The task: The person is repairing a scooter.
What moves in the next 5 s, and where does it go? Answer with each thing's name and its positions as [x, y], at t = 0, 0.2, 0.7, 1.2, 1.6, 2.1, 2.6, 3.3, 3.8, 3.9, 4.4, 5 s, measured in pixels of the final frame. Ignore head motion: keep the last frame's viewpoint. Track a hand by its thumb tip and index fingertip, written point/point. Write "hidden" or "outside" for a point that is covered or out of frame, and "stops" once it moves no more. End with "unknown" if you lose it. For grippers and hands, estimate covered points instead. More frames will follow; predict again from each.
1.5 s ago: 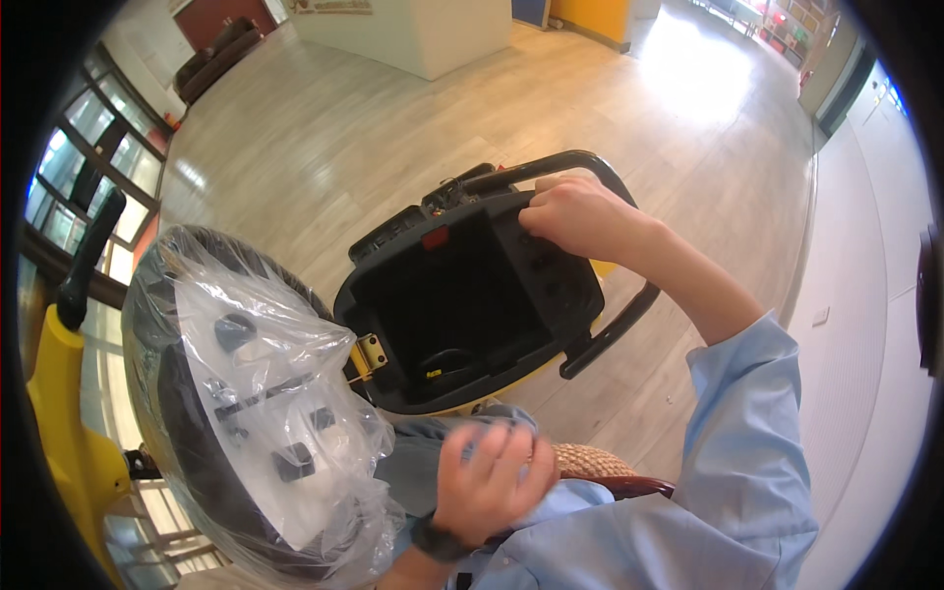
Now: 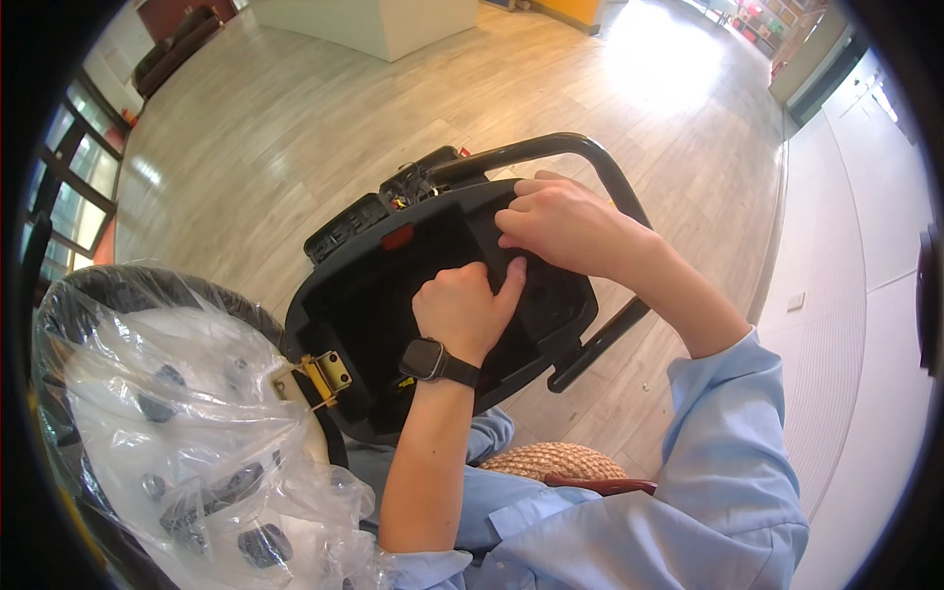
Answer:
right hand: [508, 241]/[533, 233] [516, 242]/[528, 235] [523, 232]/[533, 222] [530, 246]/[548, 243] [528, 244]/[542, 248] [535, 234]/[539, 228] [527, 235]/[529, 224] [499, 231]/[510, 227] [502, 233]/[498, 218] [505, 234]/[495, 218] [520, 239]/[538, 240] [533, 241]/[543, 234]

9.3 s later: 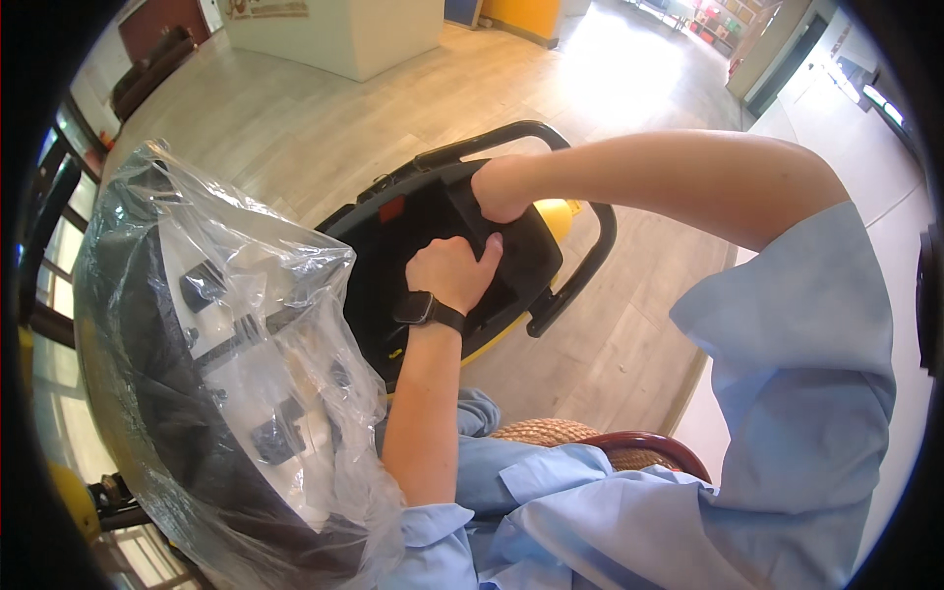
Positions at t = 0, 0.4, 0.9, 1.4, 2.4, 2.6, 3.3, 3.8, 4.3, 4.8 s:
left hand: [497, 239]/[462, 266] [497, 240]/[462, 266] [496, 239]/[462, 265] [497, 242]/[463, 268] [498, 241]/[464, 270] [498, 242]/[462, 271] [495, 242]/[461, 269] [497, 242]/[462, 268] [508, 235]/[481, 264] [509, 216]/[483, 244]
right hand: [494, 211]/[504, 209] [497, 207]/[506, 221] [496, 197]/[496, 192] [495, 210]/[502, 229] [501, 212]/[510, 209] [503, 216]/[504, 213] [505, 209]/[507, 205] [497, 215]/[500, 216] [522, 207]/[522, 204] [519, 185]/[523, 182]

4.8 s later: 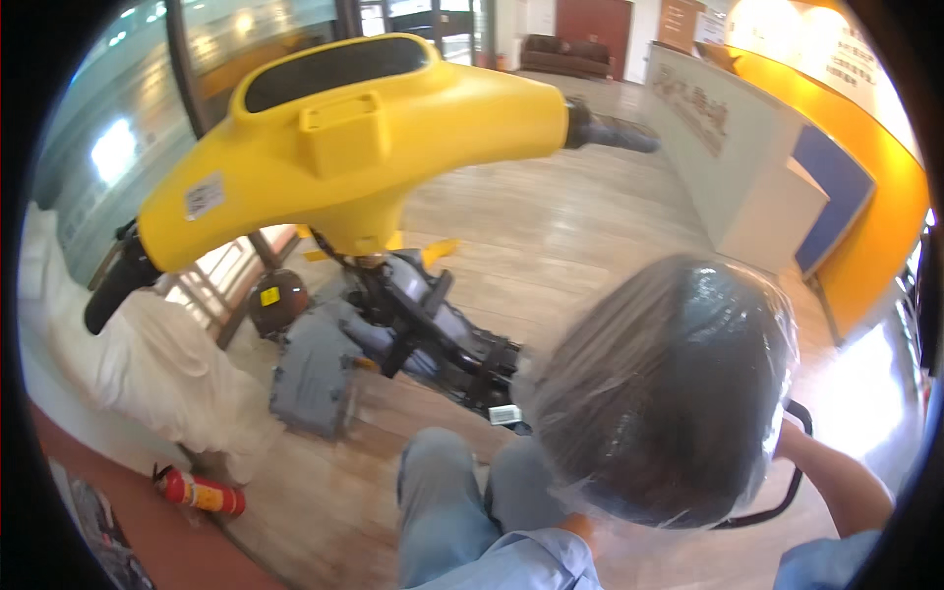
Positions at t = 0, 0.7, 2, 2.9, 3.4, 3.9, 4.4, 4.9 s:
left hand: [748, 450]/[717, 451] [733, 462]/[702, 456] [729, 460]/[697, 454] [734, 461]/[704, 457] [736, 466]/[706, 462] [735, 464]/[705, 461] [730, 461]/[697, 456] [726, 460]/[693, 454]
right hand: [759, 437]/[760, 438] [748, 444]/[750, 442] [746, 445]/[748, 442] [749, 443]/[746, 462] [756, 438]/[752, 433] [744, 439]/[744, 452] [742, 441]/[746, 436] [739, 437]/[742, 431]

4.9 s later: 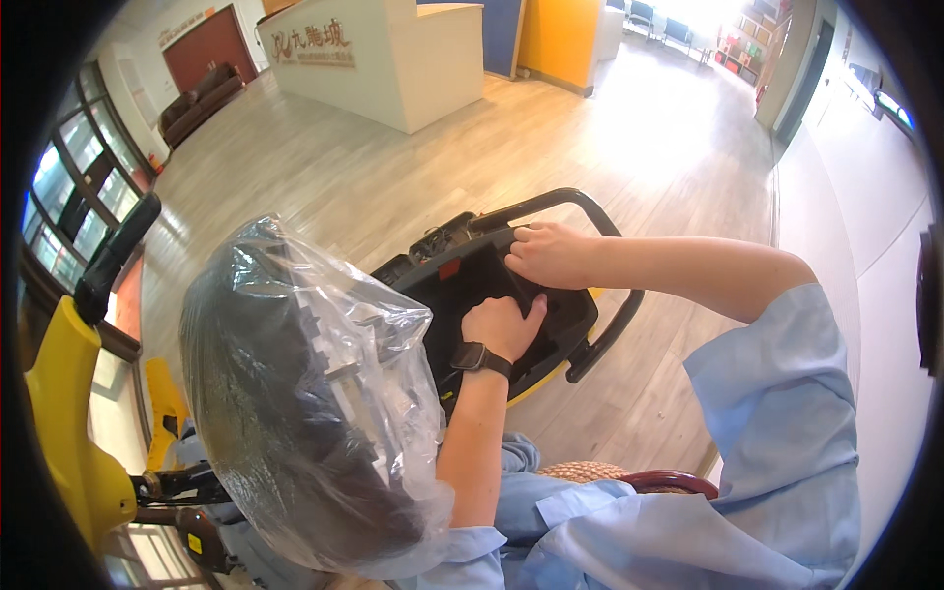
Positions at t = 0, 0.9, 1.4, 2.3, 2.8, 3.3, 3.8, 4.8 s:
small metal screw: hidden hidden hidden [527, 237] [528, 262] [524, 263] [526, 259] hidden
left hand: [543, 300]/[511, 322] [520, 276]/[517, 270] [515, 271]/[507, 272] [502, 278]/[494, 268] [519, 285]/[503, 272] [519, 283]/[512, 265] [500, 269]/[496, 265] [521, 286]/[498, 304]
right hand: [532, 271]/[530, 263] [473, 192]/[476, 206] [503, 149]/[513, 174] [536, 219]/[531, 218] [545, 246]/[536, 247] [537, 249]/[534, 248] [536, 248]/[534, 245] [561, 300]/[571, 297]

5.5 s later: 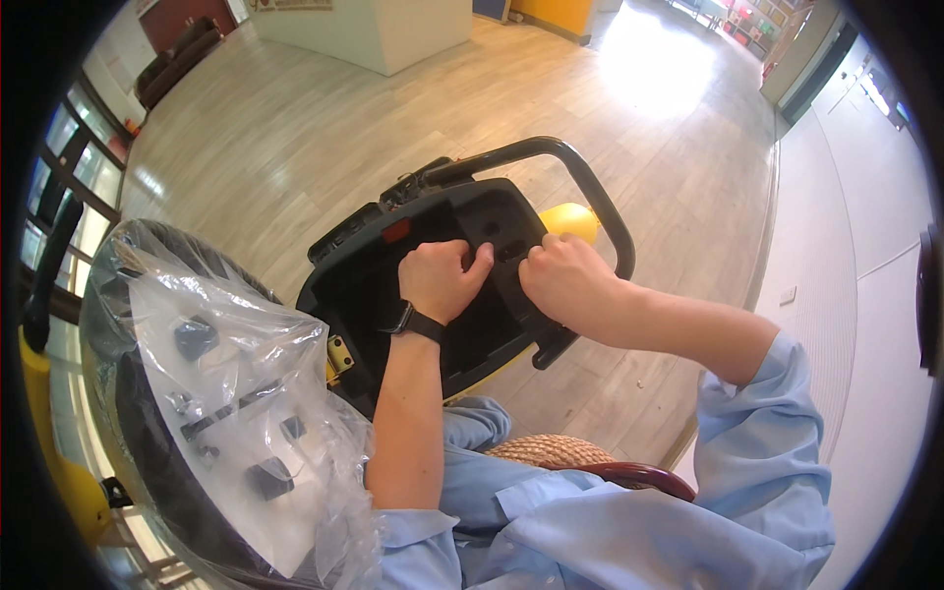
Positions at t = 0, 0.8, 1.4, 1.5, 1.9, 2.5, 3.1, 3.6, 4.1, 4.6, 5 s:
right hand: [552, 288]/[551, 282] [528, 282]/[547, 270] [522, 279]/[531, 268] [520, 280]/[527, 269] [516, 275]/[510, 263] [521, 278]/[514, 264] [521, 280]/[514, 264] [523, 281]/[515, 270] [539, 278]/[539, 271] [524, 282]/[529, 279] [519, 275]/[513, 263]

